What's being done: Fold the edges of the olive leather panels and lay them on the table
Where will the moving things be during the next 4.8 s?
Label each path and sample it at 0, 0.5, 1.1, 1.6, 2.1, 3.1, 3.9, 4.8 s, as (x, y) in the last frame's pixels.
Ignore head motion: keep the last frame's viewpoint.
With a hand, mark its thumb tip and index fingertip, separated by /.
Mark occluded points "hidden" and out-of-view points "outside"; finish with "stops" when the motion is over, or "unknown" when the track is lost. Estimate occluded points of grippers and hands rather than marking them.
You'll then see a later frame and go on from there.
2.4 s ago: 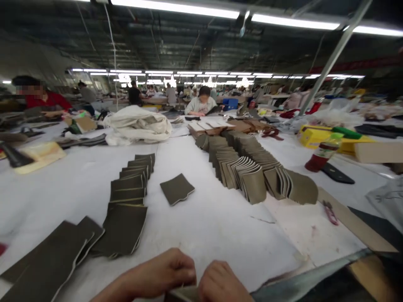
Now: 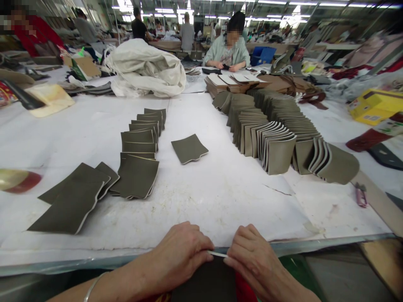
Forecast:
olive leather panel: (207, 281) (205, 238) (335, 151) (289, 160) (281, 161) stops
olive leather panel: (189, 148) (189, 148) (192, 145) (203, 178) (213, 210) (192, 257) (191, 266) (191, 272)
left hand: (212, 256)/(204, 264) (196, 238)/(192, 243) (194, 156)/(190, 143) (190, 188)/(203, 179) (195, 204)/(200, 187) (201, 229)/(197, 232) (194, 224)/(194, 230) (185, 249)/(186, 257)

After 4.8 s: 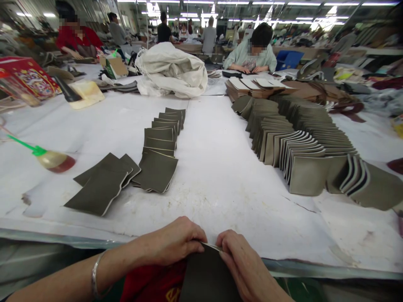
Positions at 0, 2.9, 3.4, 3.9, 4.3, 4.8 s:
olive leather panel: (208, 274) hidden (308, 176) stops
olive leather panel: (156, 171) (160, 171) (161, 174) (184, 183) (205, 194) (211, 240)
left hand: (201, 250)/(202, 258) (161, 177)/(152, 163) (160, 170)/(145, 153) (171, 172)/(168, 169) (190, 183)/(188, 176) (207, 218)/(207, 222)

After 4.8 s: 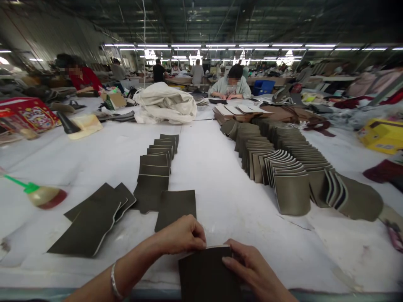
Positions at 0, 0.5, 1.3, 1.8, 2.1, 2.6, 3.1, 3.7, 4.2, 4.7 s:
olive leather panel: (208, 275) (206, 292) (202, 294) outside outside outside outside outside stops
left hand: (203, 248)/(204, 252) (211, 260)/(209, 262) (207, 253)/(208, 259) (197, 283)/(201, 284) (199, 281)/(207, 277) (204, 283)/(209, 283) (204, 290)/(212, 274) (194, 229)/(191, 257) (200, 280)/(204, 288) (200, 278)/(206, 276)
right hand: (223, 256)/(227, 266) (219, 267)/(213, 260) (223, 290)/(226, 298) (226, 277)/(222, 285) (225, 276)/(222, 282) (227, 282)/(224, 292) (229, 284)/(225, 294) (229, 281)/(228, 293) stops

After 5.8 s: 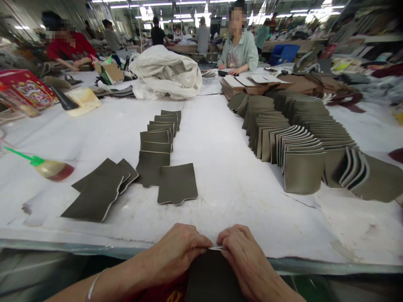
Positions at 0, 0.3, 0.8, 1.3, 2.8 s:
olive leather panel: (211, 277) (212, 277) (217, 281) (221, 282) (225, 277)
left hand: (205, 249)/(198, 269) (208, 251)/(204, 265) (217, 253)/(210, 266) (219, 254)/(213, 267) (210, 247)/(208, 257)
right hand: (229, 249)/(222, 258) (230, 248)/(226, 260) (230, 252)/(225, 263) (230, 257)/(227, 258) (234, 255)/(230, 249)

